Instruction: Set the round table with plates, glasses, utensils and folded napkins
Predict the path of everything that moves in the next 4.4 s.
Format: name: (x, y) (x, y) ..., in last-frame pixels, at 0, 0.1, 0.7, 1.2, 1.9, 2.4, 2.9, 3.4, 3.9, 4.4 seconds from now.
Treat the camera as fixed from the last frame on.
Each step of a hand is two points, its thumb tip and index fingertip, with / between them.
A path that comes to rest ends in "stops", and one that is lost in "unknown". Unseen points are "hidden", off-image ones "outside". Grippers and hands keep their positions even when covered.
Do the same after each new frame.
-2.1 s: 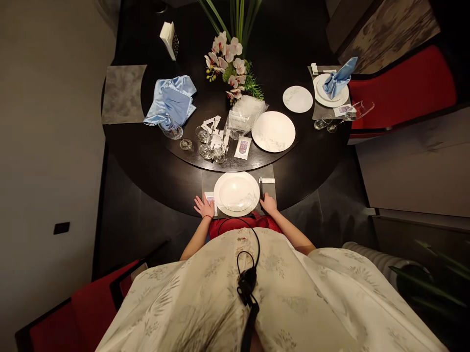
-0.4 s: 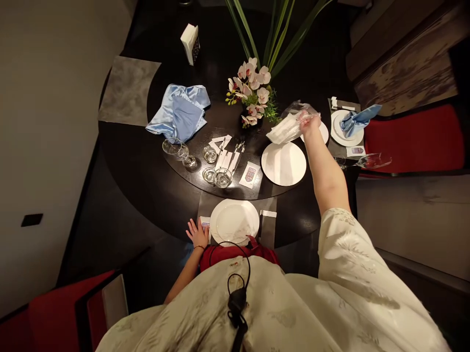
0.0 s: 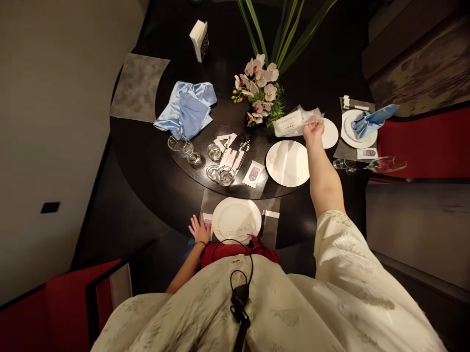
clear plastic bag of white packets: (297, 122) (292, 129) (289, 133) stops
chopsticks in a white paper sleeve: hidden hidden (240, 156) (240, 160) (264, 233) stops
right hand: (317, 115)/(307, 118) (309, 122)/(300, 125) (238, 170)/(232, 166) (244, 170)/(243, 167) (269, 237)/(265, 235) (265, 237)/(265, 236) (276, 227)/(277, 232) (266, 162)/(264, 160) (233, 158)/(242, 152) (263, 149)/(264, 148)

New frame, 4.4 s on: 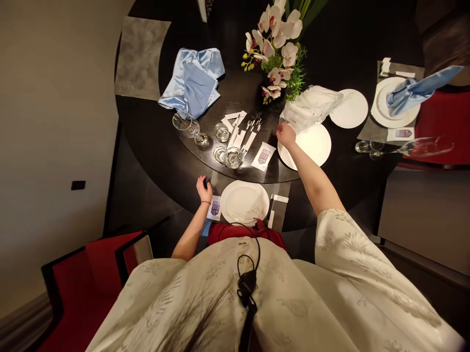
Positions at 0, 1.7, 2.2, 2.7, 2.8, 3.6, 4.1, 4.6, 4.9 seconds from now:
light blue satin napkin: (195, 84) hidden (144, 277) (379, 310) (361, 258) (327, 183) (323, 182) (346, 201) (341, 202)

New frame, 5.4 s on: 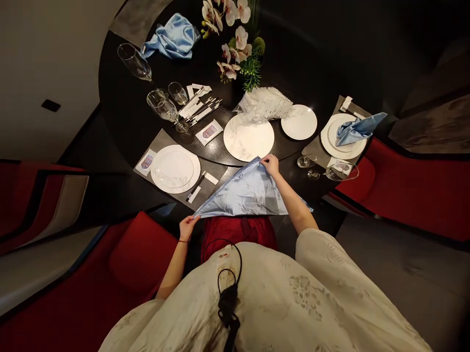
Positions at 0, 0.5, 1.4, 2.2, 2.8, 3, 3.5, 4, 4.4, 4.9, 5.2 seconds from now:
light blue satin napkin: (248, 194) (245, 200) (252, 196) (252, 196) (262, 207) (260, 214) (259, 212) (250, 198) (252, 200) (253, 200) (269, 202)
left hand: (201, 215)/(197, 217) (198, 233)/(192, 230) (244, 224)/(245, 211) (258, 220)/(257, 206) (232, 221)/(237, 210) (215, 225)/(220, 216) (188, 211)/(194, 207) unknown
right hand: (260, 160)/(261, 162) (244, 173)/(244, 171) (279, 215)/(269, 209) (287, 213)/(275, 205) (296, 219)/(286, 212) (308, 223)/(295, 218) (323, 196)/(317, 195) (302, 190)/(300, 188) (304, 191)/(302, 189) (289, 189)/(287, 187) (318, 201)/(316, 199)

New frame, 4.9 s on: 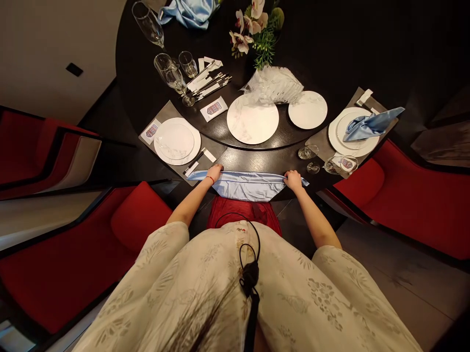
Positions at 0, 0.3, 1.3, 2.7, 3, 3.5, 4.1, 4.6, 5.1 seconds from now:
light blue satin napkin: (248, 184) (262, 185) (249, 167) (245, 163) (243, 160) (243, 163) (243, 163) (241, 168) (243, 167)
left hand: (221, 173)/(223, 170) (224, 164)/(226, 164) (239, 198)/(237, 197) (230, 184)/(231, 182) (230, 179)/(231, 176) (228, 175)/(227, 173) (229, 169)/(226, 168) (229, 171)/(226, 172) (230, 167)/(229, 167)
right hand: (286, 179)/(285, 176) (311, 190)/(309, 188) (235, 190)/(232, 189) (239, 188)/(236, 185) (236, 178)/(233, 177) (236, 181)/(233, 178) (235, 177)/(232, 173) (234, 180)/(232, 176) (234, 175)/(234, 171)

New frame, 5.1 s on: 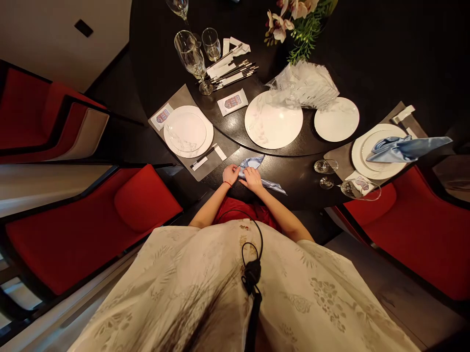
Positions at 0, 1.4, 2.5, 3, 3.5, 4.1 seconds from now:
light blue satin napkin: (253, 171) (263, 186) (254, 194) (256, 196) (261, 198) (265, 193)
right hand: (243, 178)/(243, 173) (274, 192)/(266, 186) (258, 212)/(257, 211) (263, 220)/(263, 210) (266, 224)/(259, 216) (262, 229)/(261, 229)

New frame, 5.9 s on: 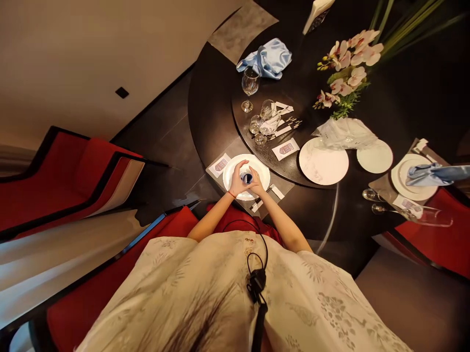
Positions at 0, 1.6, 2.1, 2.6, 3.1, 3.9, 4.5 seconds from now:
left hand: (259, 183)/(248, 162) (257, 180)/(251, 167) (252, 183)/(249, 172) unknown
right hand: (243, 182)/(248, 168) (243, 185)/(253, 170) (249, 189)/(255, 175) (241, 179)/(250, 165) (240, 179)/(252, 162) (257, 184)/(271, 170) (293, 182)/(289, 173)

